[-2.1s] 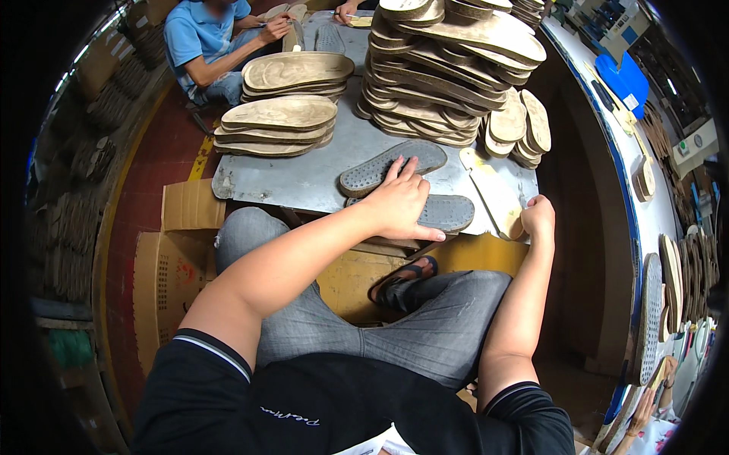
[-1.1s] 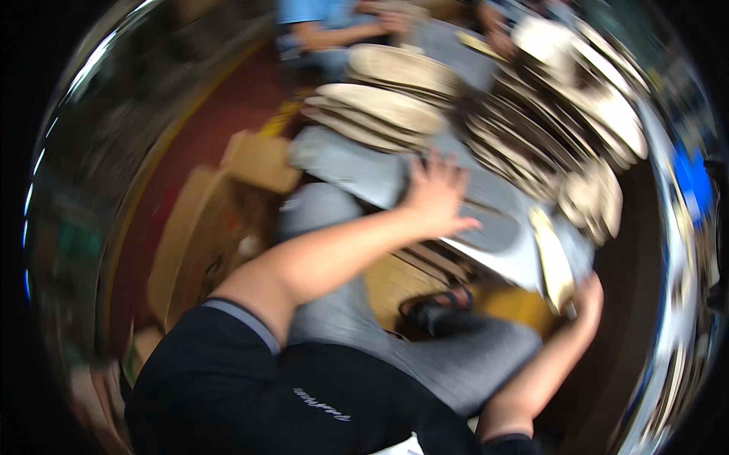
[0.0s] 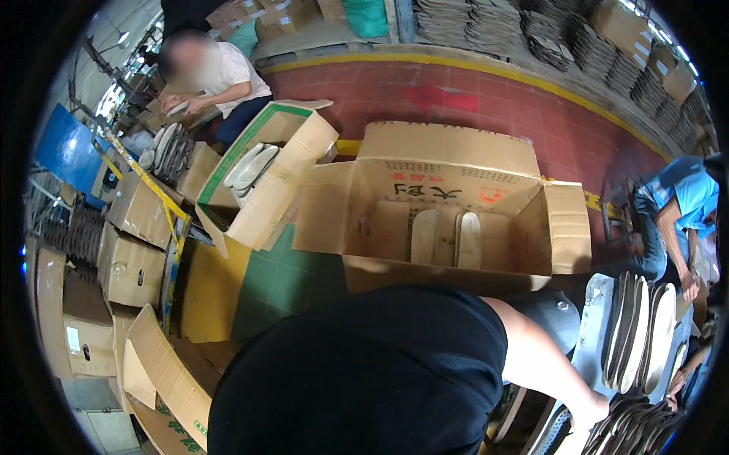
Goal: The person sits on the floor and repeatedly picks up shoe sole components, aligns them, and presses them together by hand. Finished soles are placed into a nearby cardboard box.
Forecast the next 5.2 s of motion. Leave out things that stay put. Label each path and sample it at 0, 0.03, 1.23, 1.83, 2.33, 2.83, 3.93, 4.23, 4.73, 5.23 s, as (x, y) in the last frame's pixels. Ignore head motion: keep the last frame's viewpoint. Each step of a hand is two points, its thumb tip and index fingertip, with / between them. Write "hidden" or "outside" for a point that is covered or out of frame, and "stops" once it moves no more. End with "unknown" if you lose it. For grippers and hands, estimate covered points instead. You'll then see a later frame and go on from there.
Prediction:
yellow sole-shaped template: hidden hidden (540, 446) (518, 453) outside outside (536, 447) stops
left hand: (570, 436)/(576, 421) (566, 435)/(573, 419) (545, 417)/(569, 418) (546, 433)/(582, 435) (563, 452)/(570, 448) (534, 438)/(555, 426) (541, 422)/(561, 425) (543, 417)/(562, 423) (540, 418)/(556, 424) (540, 421)/(555, 426)
right hand: (556, 443)/(553, 448) (555, 444)/(553, 449) outside outside outside outside outside outside outside outside

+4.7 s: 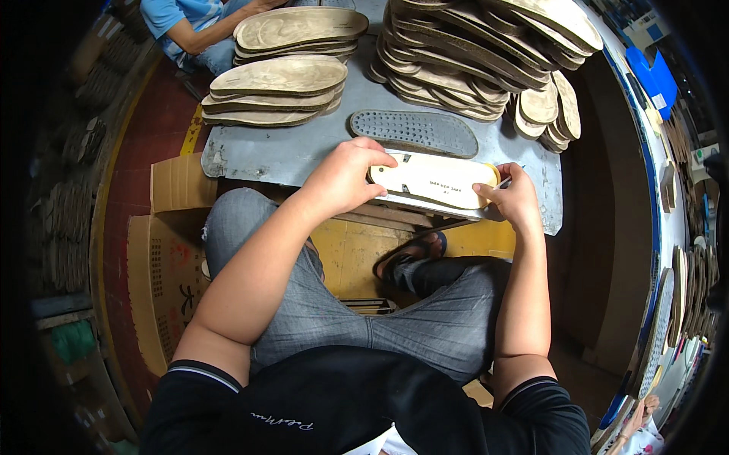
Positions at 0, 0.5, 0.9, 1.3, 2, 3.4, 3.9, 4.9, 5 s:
yellow sole-shaped template: (434, 181) (436, 184) (447, 176) (470, 162) (454, 176) hidden (470, 170) (457, 170) (456, 169)
thin marking pen: (501, 183) (507, 190) hidden hidden hidden (212, 263) (302, 214) (452, 148) (453, 145)
left hand: (381, 191)/(394, 164) (385, 191)/(395, 165) (399, 188)/(403, 162) (422, 185)/(423, 167) (402, 193)/(413, 172) (430, 171)/(429, 161) (427, 176)/(420, 169) stops
right hand: (477, 188)/(494, 175) (491, 189)/(496, 186) (496, 187)/(502, 172) (497, 168)/(507, 156) (482, 186)/(504, 167) (219, 255)/(202, 263) (499, 122)/(491, 130) (456, 151)/(454, 149) (460, 146)/(451, 146)

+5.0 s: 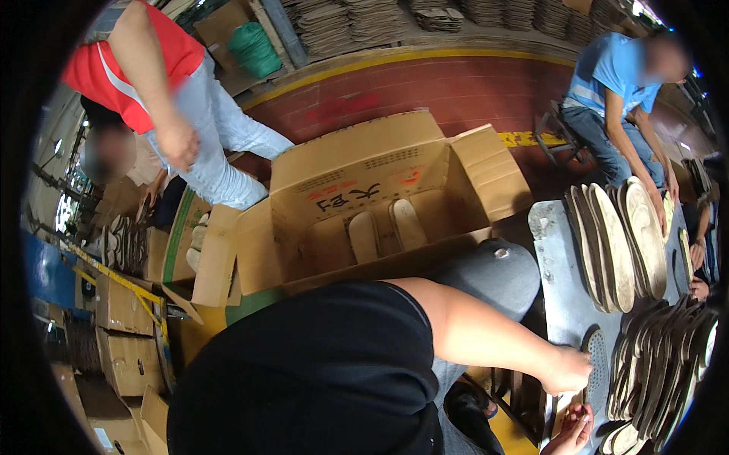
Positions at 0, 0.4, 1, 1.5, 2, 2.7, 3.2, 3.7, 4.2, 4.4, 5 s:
thin marking pen: (584, 400) hidden hidden hidden (579, 407) hidden hidden hidden (571, 356) (572, 381) hidden
stacked pair of beige soles with grey tread: hidden hidden hidden hidden hidden hidden hidden (568, 284) (257, 165) (284, 175) (341, 143)
left hand: (559, 393)/(562, 385) (559, 396)/(565, 385) (568, 399)/(568, 389) (559, 393)/(559, 384) (549, 374)/(566, 379) (543, 382)/(568, 381) (563, 416)/(602, 404) (560, 369)/(587, 304) (257, 160)/(258, 156) (282, 173)/(288, 170) (340, 146)/(339, 147)
right hand: (587, 407)/(582, 398) (593, 402)/(586, 389) (585, 423)/(592, 418) (590, 422)/(589, 407) (588, 406)/(585, 394) unknown

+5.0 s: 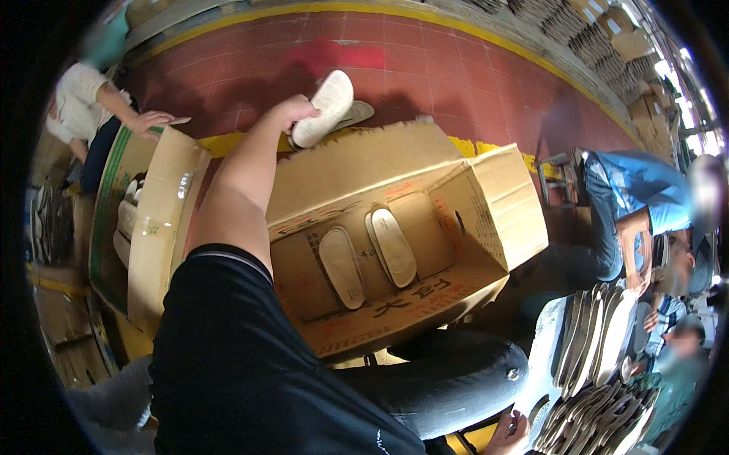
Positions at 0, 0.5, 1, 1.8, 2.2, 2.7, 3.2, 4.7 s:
stacked pair of beige soles with grey tread: (322, 109) (334, 124) (334, 129) (335, 72) (129, 160) (131, 228) hidden hidden
single beige sole: (349, 115) (349, 115) (349, 115) (328, 79) (135, 187) (122, 249) hidden hidden
large open cardboard box with black characters: (364, 239) (364, 239) (364, 239) (364, 239) (364, 239) (364, 239) (364, 239) (433, 240)
left hand: (320, 114)/(316, 112) (325, 124)/(320, 115) (328, 140)/(314, 111) (326, 84)/(313, 68) (130, 154)/(126, 163) (118, 220)/(128, 239) (175, 145)/(145, 145) (472, 277)/(464, 269)
right hand: (508, 414)/(512, 412) (473, 438)/(482, 431) (472, 432)/(477, 428) (499, 380)/(506, 375) (496, 374)/(503, 368) (486, 399)/(493, 395) (489, 437)/(488, 441) outside/(510, 454)

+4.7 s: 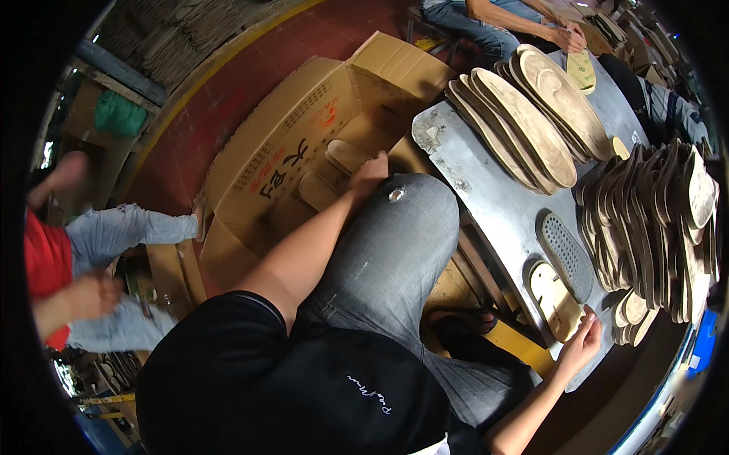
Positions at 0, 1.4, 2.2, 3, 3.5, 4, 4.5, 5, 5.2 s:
yellow sole-shaped template: (556, 303) (538, 284) (538, 284) (539, 286) (541, 287) stops
thin marking pen: hidden hidden hidden hidden (608, 302) (557, 265) (559, 260) stops
large open cardboard box with black characters: (313, 165) (345, 142) stops
left hand: (386, 165)/(380, 166) (513, 275)/(537, 268) (515, 274)/(532, 266) (516, 277)/(532, 270) stops
right hand: (591, 315)/(583, 309) (558, 310)/(573, 313) (554, 307)/(574, 308) (554, 306)/(575, 306) (598, 285)/(585, 275) (552, 264)/(550, 262) (555, 258)/(551, 257) stops

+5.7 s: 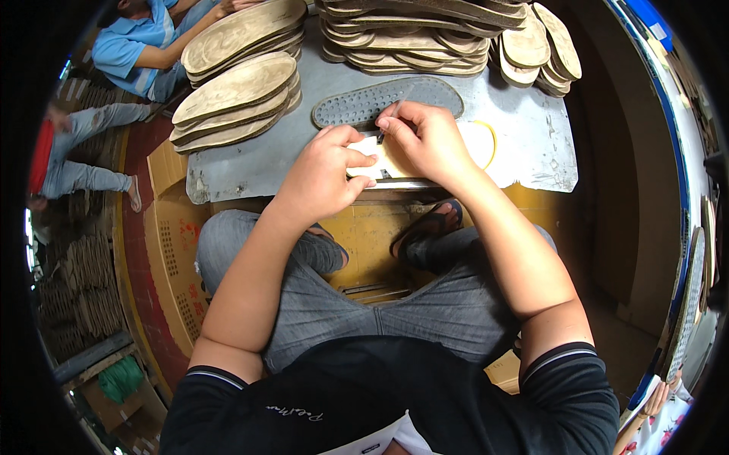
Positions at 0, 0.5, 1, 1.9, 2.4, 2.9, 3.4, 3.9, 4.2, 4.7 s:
yellow sole-shaped template: (418, 156) (417, 151) (419, 152) (414, 151) (420, 99) (411, 126) (393, 105) (399, 107) (400, 106) (410, 106)
thin marking pen: (392, 117) (396, 150) (394, 148) (475, 108) (516, 91) (496, 96) (487, 72) (481, 83) (477, 90) (496, 99)
left hand: (366, 183)/(373, 160) (366, 182)/(369, 161) (368, 182)/(370, 162) (370, 169)/(372, 143) (348, 111)/(348, 93) (353, 147)/(352, 139) (332, 122)/(326, 90) (338, 139)/(346, 105) (338, 131)/(346, 102) (349, 127)/(357, 100)
right hand: (382, 121)/(383, 121) (387, 169)/(384, 166) (384, 165)/(384, 162) (452, 130)/(453, 109) (479, 103)/(492, 81) (483, 107)/(496, 90) (466, 83)/(489, 72) (481, 84)/(484, 79) (458, 94)/(471, 96) (470, 114)/(479, 110)

